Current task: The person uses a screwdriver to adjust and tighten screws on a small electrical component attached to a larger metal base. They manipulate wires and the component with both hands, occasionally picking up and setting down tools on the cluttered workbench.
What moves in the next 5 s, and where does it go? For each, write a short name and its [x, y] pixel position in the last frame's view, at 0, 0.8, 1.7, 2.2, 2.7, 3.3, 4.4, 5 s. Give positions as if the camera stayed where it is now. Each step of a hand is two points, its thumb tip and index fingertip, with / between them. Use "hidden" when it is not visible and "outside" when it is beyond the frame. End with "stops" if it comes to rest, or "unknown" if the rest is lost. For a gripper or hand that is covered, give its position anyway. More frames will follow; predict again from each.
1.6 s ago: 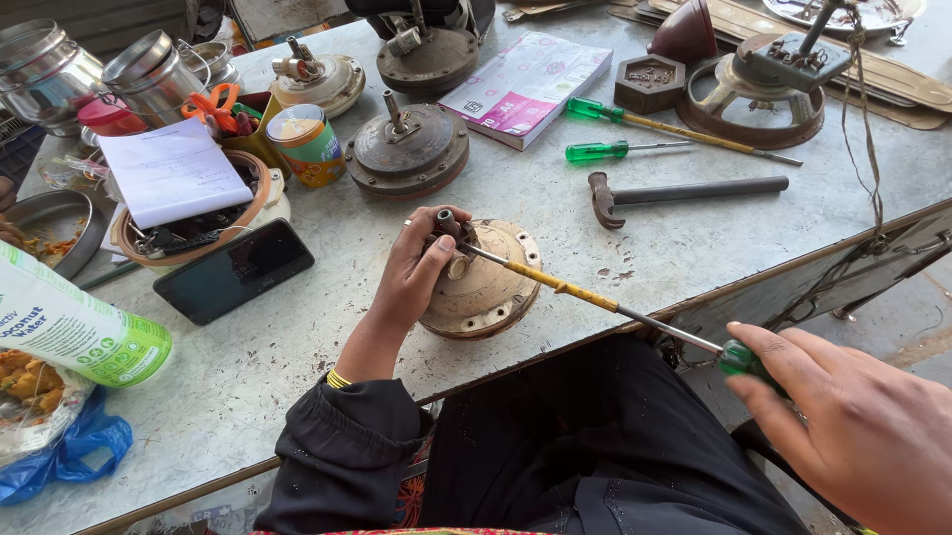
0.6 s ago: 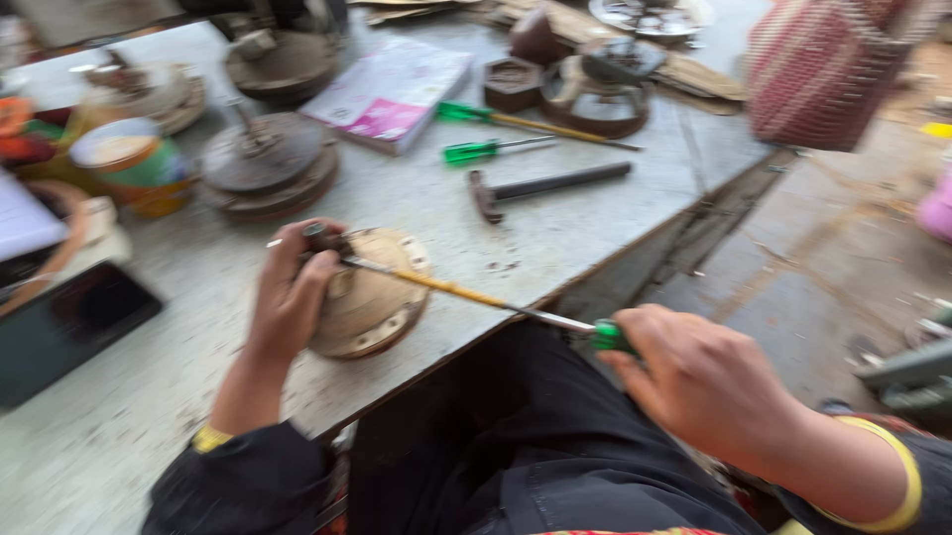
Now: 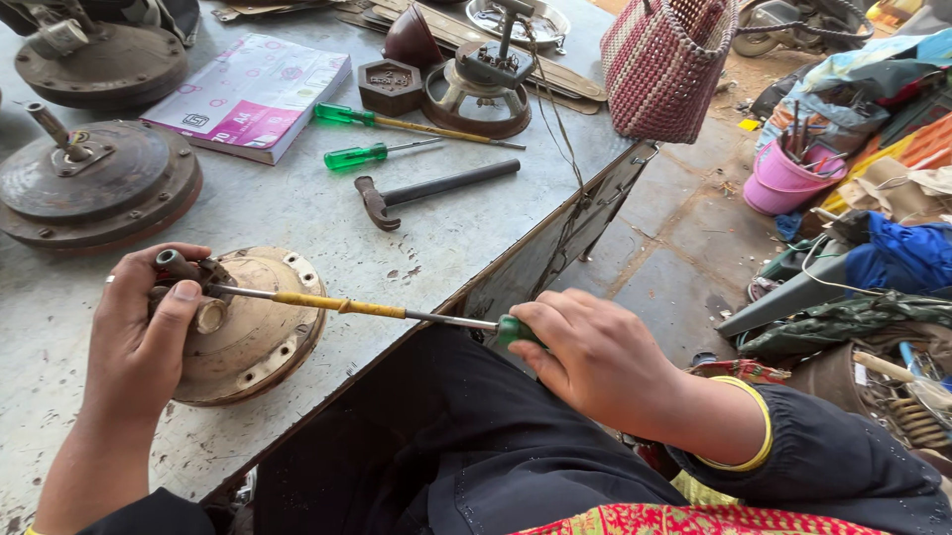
long screwdriver with yellow shaft and green handle: [390, 312] [398, 313] [381, 324] [392, 255] [297, 226] stops
capacitor and terminal block with wires: [205, 294] [213, 300] [203, 303] hidden hidden [210, 300] [212, 318] [211, 316]
cream ceiling fan motor: [241, 325] [247, 332] [235, 331] [238, 336] [240, 341] [257, 342] [250, 361] [246, 360]
left hand: [190, 286]/[199, 258] [192, 290]/[202, 263] [184, 285]/[188, 275] unknown
right hand: [516, 354]/[522, 315] [510, 349]/[516, 310] [506, 358]/[500, 305] [516, 310]/[516, 279] [301, 291]/[288, 274] [246, 280]/[224, 276] [250, 320]/[233, 306] [249, 319]/[232, 301]

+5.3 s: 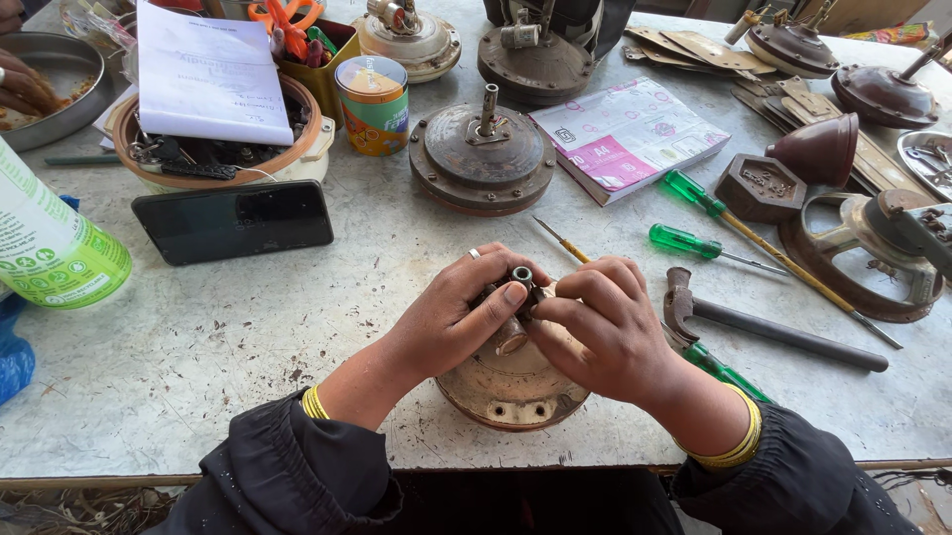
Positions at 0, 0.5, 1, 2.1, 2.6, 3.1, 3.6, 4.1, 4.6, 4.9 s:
capacitor and terminal block with wires: [518, 317] [520, 302] [520, 302] [515, 286] [516, 287] [512, 281] [518, 278] [521, 251] [528, 268] [530, 287]
cream ceiling fan motor: [512, 367] [533, 358] stops
left hand: [520, 289]/[540, 280] [541, 352]/[540, 248] [537, 372]/[537, 244] [514, 318]/[519, 252] [509, 321]/[519, 250] [522, 326]/[533, 252] [532, 311]/[545, 250] [522, 274]/[524, 217] [533, 286]/[532, 255] [543, 331]/[537, 266]
right hand: [530, 330]/[538, 311] [706, 219]/[724, 213] outside [541, 327]/[554, 285] [540, 335]/[557, 290] [541, 317]/[545, 283] [546, 303]/[551, 276] [534, 321]/[570, 252] [552, 294]/[568, 243] [566, 285]/[558, 264]

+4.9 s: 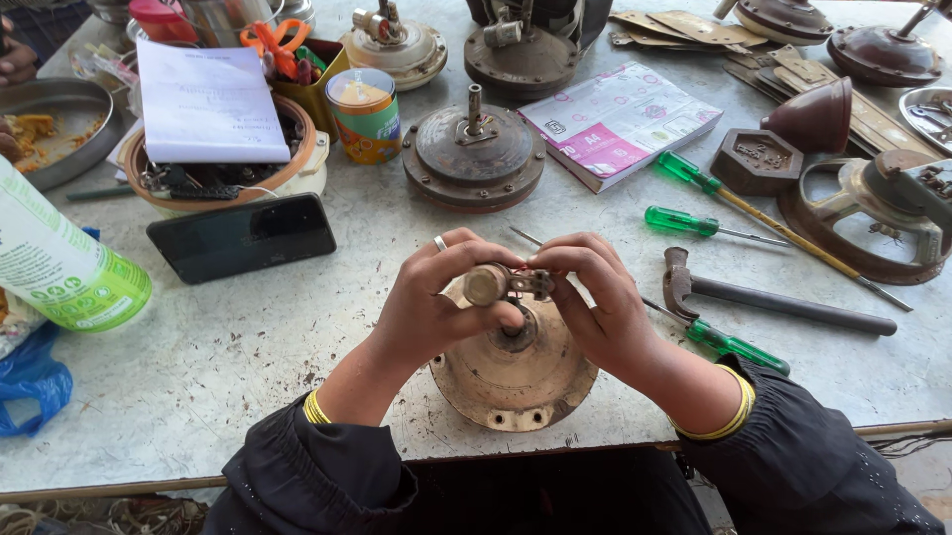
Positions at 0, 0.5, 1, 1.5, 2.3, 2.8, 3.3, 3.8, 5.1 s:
capacitor and terminal block with wires: [503, 284] [509, 295] [503, 266] [514, 244] [568, 226] [579, 233] [547, 232] [571, 231] [561, 265]
cream ceiling fan motor: [515, 357] [515, 357] [515, 357] [515, 357] [526, 341] [536, 342] [530, 341] [535, 340] [527, 341]
left hand: [524, 325]/[514, 263] [528, 340]/[522, 267] [518, 294]/[504, 246] [502, 281]/[479, 207] [518, 286]/[528, 262] [536, 325]/[536, 274] [526, 305]/[521, 267] [524, 298]/[520, 270] [498, 312]/[503, 295]
right hand: [549, 279]/[537, 259] [552, 284]/[535, 269] [541, 284]/[540, 260] [544, 263]/[539, 236] [606, 244]/[598, 217] [599, 237]/[604, 207] [549, 296]/[540, 259] [547, 301]/[541, 280] [565, 306]/[550, 229]

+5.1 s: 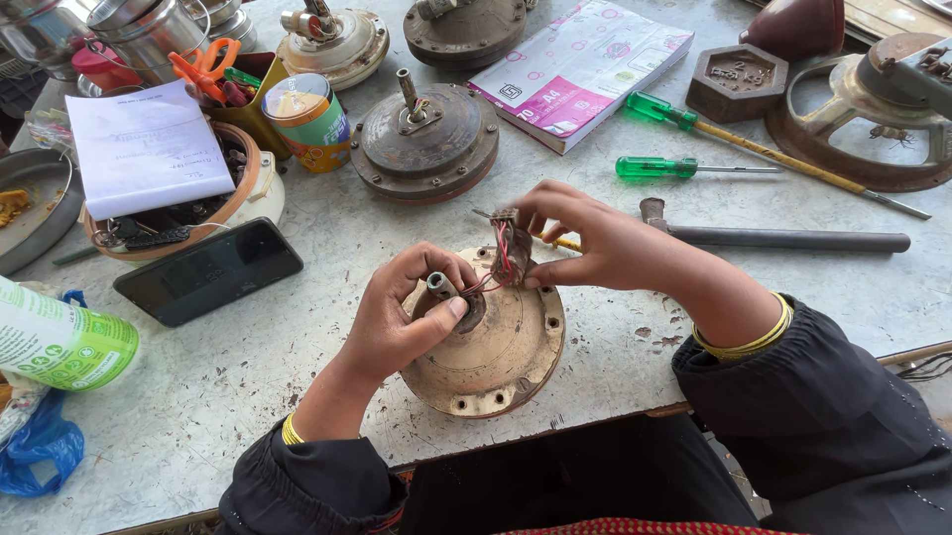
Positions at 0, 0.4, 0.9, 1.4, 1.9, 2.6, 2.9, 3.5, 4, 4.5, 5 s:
capacitor and terminal block with wires: [510, 247] [528, 244] [530, 229] [524, 228] [520, 238] [483, 237] [490, 229] [498, 228] [456, 239] [456, 251] [458, 266]
short green screwdriver: [686, 168] [686, 168] [686, 168] [686, 168] [686, 168] [686, 168] [686, 168] [686, 168] [686, 168] [643, 166] [625, 149]
left hand: [452, 309]/[454, 291] [484, 309]/[471, 286] [488, 305]/[472, 281] [477, 293]/[471, 273] [500, 310]/[494, 278] [490, 304]/[491, 282] [486, 295]/[490, 277] [444, 278]/[460, 256] [423, 242]/[438, 186] [433, 258]/[450, 223] [445, 287]/[459, 248]
right hand: [528, 286]/[498, 208] [542, 284]/[527, 220] [543, 261]/[544, 204] [539, 262]/[532, 194] [536, 267]/[520, 196] [517, 237]/[504, 192] [517, 239]/[504, 179] [512, 252]/[493, 185] [491, 250]/[467, 196] [634, 167]/[636, 138] [616, 168]/[616, 142]

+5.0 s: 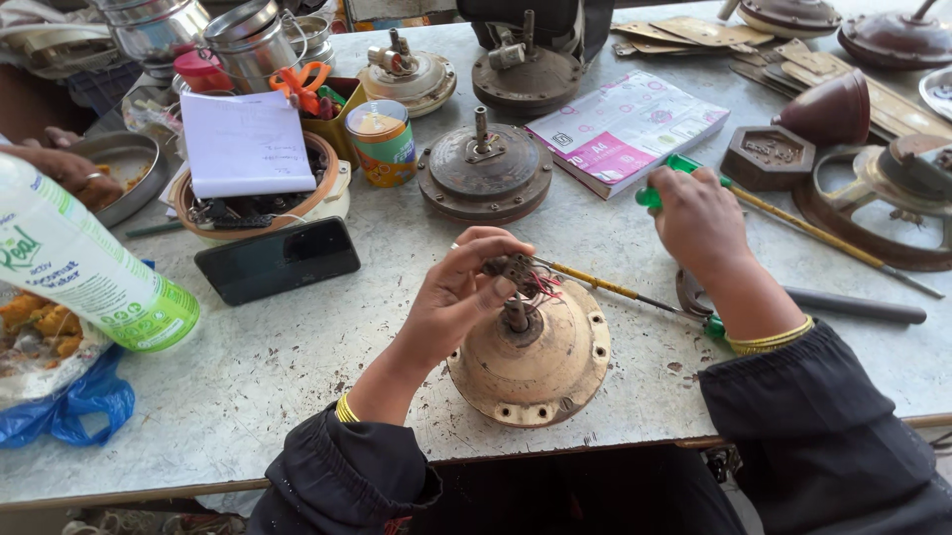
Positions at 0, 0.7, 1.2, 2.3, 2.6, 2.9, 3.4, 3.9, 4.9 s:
short green screwdriver: [662, 196] [657, 223] stops
medium green screwdriver: hidden hidden hidden [364, 25] [562, 69] [611, 211] [645, 187] [691, 210] [603, 231]
left hand: [511, 286]/[525, 254] [514, 298]/[524, 271] [513, 272]/[531, 263] [344, 22]/[359, 6] [532, 93]/[534, 83] [543, 260]/[552, 177] [513, 285]/[533, 245] [525, 319]/[552, 280] [529, 318]/[555, 280]
right hand: [653, 212]/[656, 189] [742, 159]/[729, 147] [757, 169]/[752, 156] [721, 155]/[716, 140] [640, 201]/[683, 130] [600, 231]/[603, 186] [638, 190]/[648, 173] [747, 201]/[800, 91] [605, 223]/[637, 155]

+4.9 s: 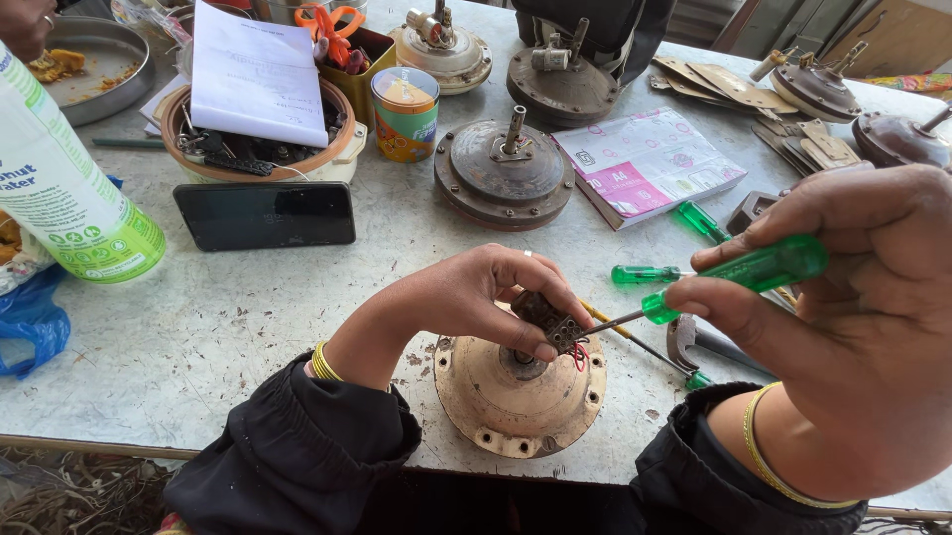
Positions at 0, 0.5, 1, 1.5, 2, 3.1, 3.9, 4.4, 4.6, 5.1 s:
medium green screwdriver: [687, 297] [687, 300] [691, 304] [659, 308] [655, 300] [706, 320] stops
right hand: [691, 289]/[754, 227] [684, 303]/[784, 227] [696, 312]/[767, 238] [672, 330]/[685, 230] [665, 318]/[749, 226] [741, 337]/[770, 280] [740, 351]/[757, 295] [735, 351]/[757, 287] [736, 353]/[758, 289] [742, 347]/[760, 283]

